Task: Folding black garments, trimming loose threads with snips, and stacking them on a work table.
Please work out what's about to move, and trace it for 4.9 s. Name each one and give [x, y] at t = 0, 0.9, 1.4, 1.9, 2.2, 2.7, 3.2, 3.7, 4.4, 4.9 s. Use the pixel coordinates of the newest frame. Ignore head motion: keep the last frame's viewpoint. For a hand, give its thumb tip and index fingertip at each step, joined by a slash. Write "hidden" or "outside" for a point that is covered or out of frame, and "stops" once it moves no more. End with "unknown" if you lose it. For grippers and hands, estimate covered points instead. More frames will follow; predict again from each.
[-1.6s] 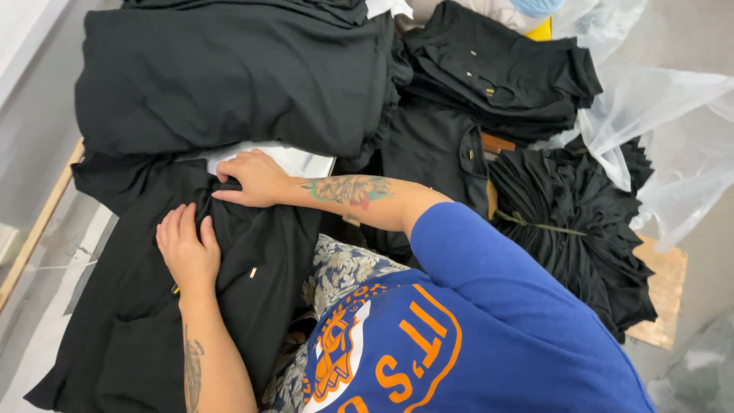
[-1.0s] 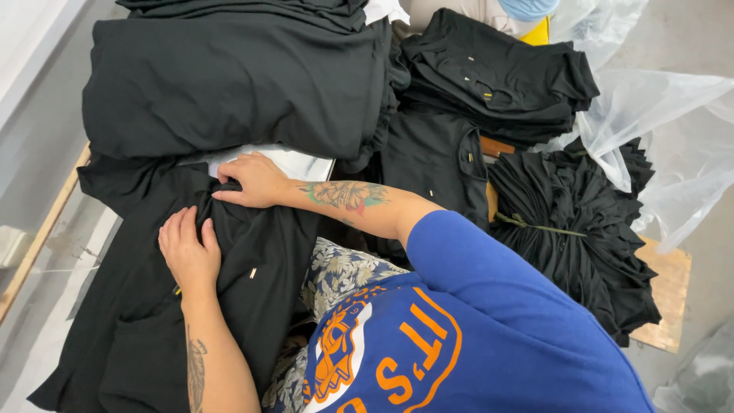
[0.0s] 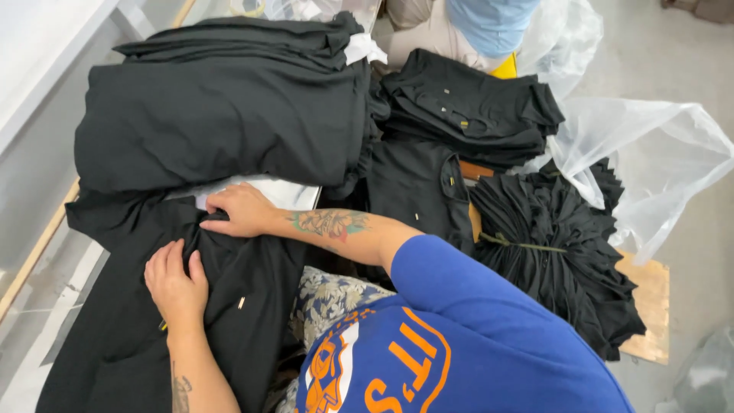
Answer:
left hand: [196, 251]/[180, 240] [192, 252]/[178, 240] [190, 251]/[176, 240] [191, 252]/[178, 239] [192, 251]/[179, 238] [193, 251]/[179, 239] [192, 251]/[178, 239] [192, 250]/[178, 238] [192, 250]/[178, 238] outside/[443, 385]
right hand: [203, 227]/[214, 214] [181, 222]/[194, 209] [180, 220]/[194, 208] [185, 215]/[199, 206] [185, 214]/[199, 205] [185, 215]/[199, 204] [185, 214]/[197, 205] [185, 212]/[198, 202] stops

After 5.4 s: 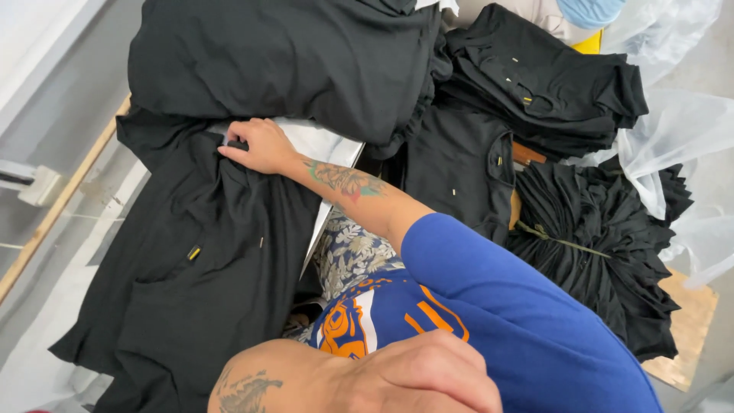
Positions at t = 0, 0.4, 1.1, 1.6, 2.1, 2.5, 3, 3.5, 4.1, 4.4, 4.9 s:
black T-shirt with yellow neck label: [195, 259] [194, 257] [195, 258] [197, 257] [211, 271] [216, 269] [223, 243] [170, 295] [203, 273] [189, 272] [182, 268]
left hand: outside outside/[499, 411] [452, 403]/[500, 391] [439, 411]/[475, 395] outside/[441, 407] outside/[251, 344] outside [122, 355]/[118, 347] [203, 258]/[199, 250] [171, 270]/[161, 262] [171, 274]/[155, 263]
right hand: [220, 150]/[234, 148] [219, 150]/[235, 147] [219, 148]/[235, 147] [219, 148]/[235, 146] [223, 150]/[230, 146] [224, 142]/[232, 139] [299, 129]/[310, 121] [257, 228]/[244, 219] [260, 211]/[249, 206] [226, 186]/[213, 193] [212, 210]/[191, 207]

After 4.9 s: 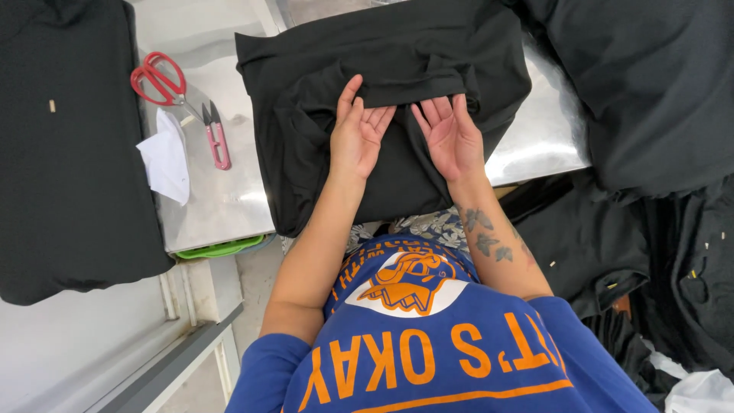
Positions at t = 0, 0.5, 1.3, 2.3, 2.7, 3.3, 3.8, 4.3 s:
left hand: [359, 98]/[359, 76] [358, 99]/[356, 75] [337, 143]/[335, 108] [366, 141]/[340, 127] [359, 149]/[356, 143] [329, 123]/[324, 105] [334, 134]/[327, 107] [340, 146]/[332, 117]
right hand: [462, 95]/[448, 74] [466, 100]/[453, 72] [392, 209]/[384, 200] [379, 120]/[374, 92] [392, 112]/[384, 92] [401, 114]/[389, 87] [392, 126]/[386, 97] [379, 147]/[383, 156]

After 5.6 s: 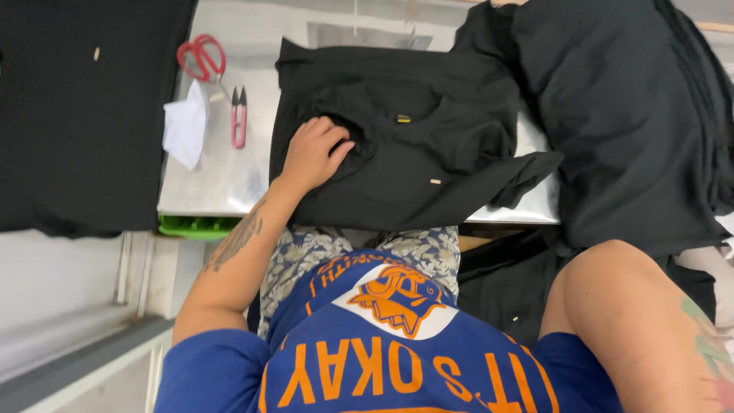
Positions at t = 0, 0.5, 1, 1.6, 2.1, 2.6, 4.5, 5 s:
left hand: [352, 144]/[345, 139] [354, 142]/[349, 139] [354, 136]/[350, 135] [344, 134]/[346, 131] outside/[362, 1] outside unknown

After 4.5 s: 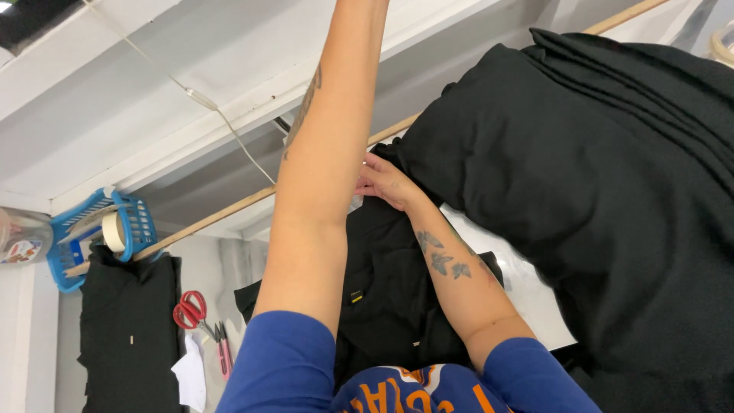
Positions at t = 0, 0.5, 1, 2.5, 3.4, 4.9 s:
white inline cord switch: [202, 100] [202, 100] hidden [216, 104] [218, 111] [218, 111]
right hand: [350, 164]/[343, 155] [350, 165]/[344, 158] [349, 169]/[342, 164] [349, 169]/[340, 162] [351, 169]/[343, 163] outside

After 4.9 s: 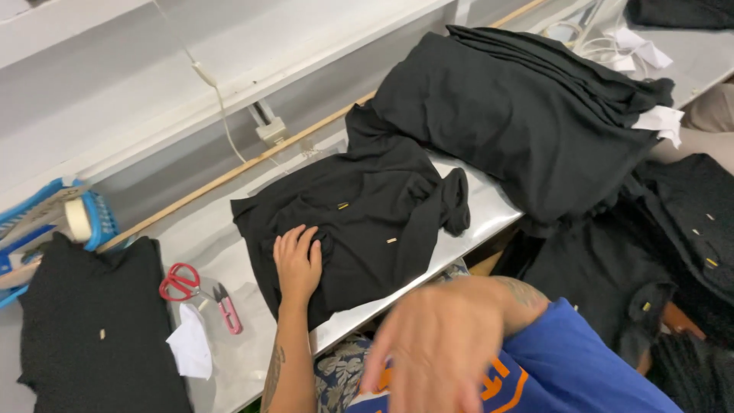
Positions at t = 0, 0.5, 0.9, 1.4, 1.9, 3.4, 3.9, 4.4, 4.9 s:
black T-shirt with yellow neck label: [344, 229] [350, 231] [350, 231] [345, 231] [346, 231] [342, 227] [343, 223] [349, 227] [352, 212]
right hand: [464, 382]/[434, 400] [327, 216]/[324, 214] [325, 223]/[324, 222] [324, 220]/[324, 221] [325, 220]/[324, 220] [326, 217]/[325, 217] [325, 217]/[324, 217] [318, 219]/[317, 218] [315, 222]/[313, 221]

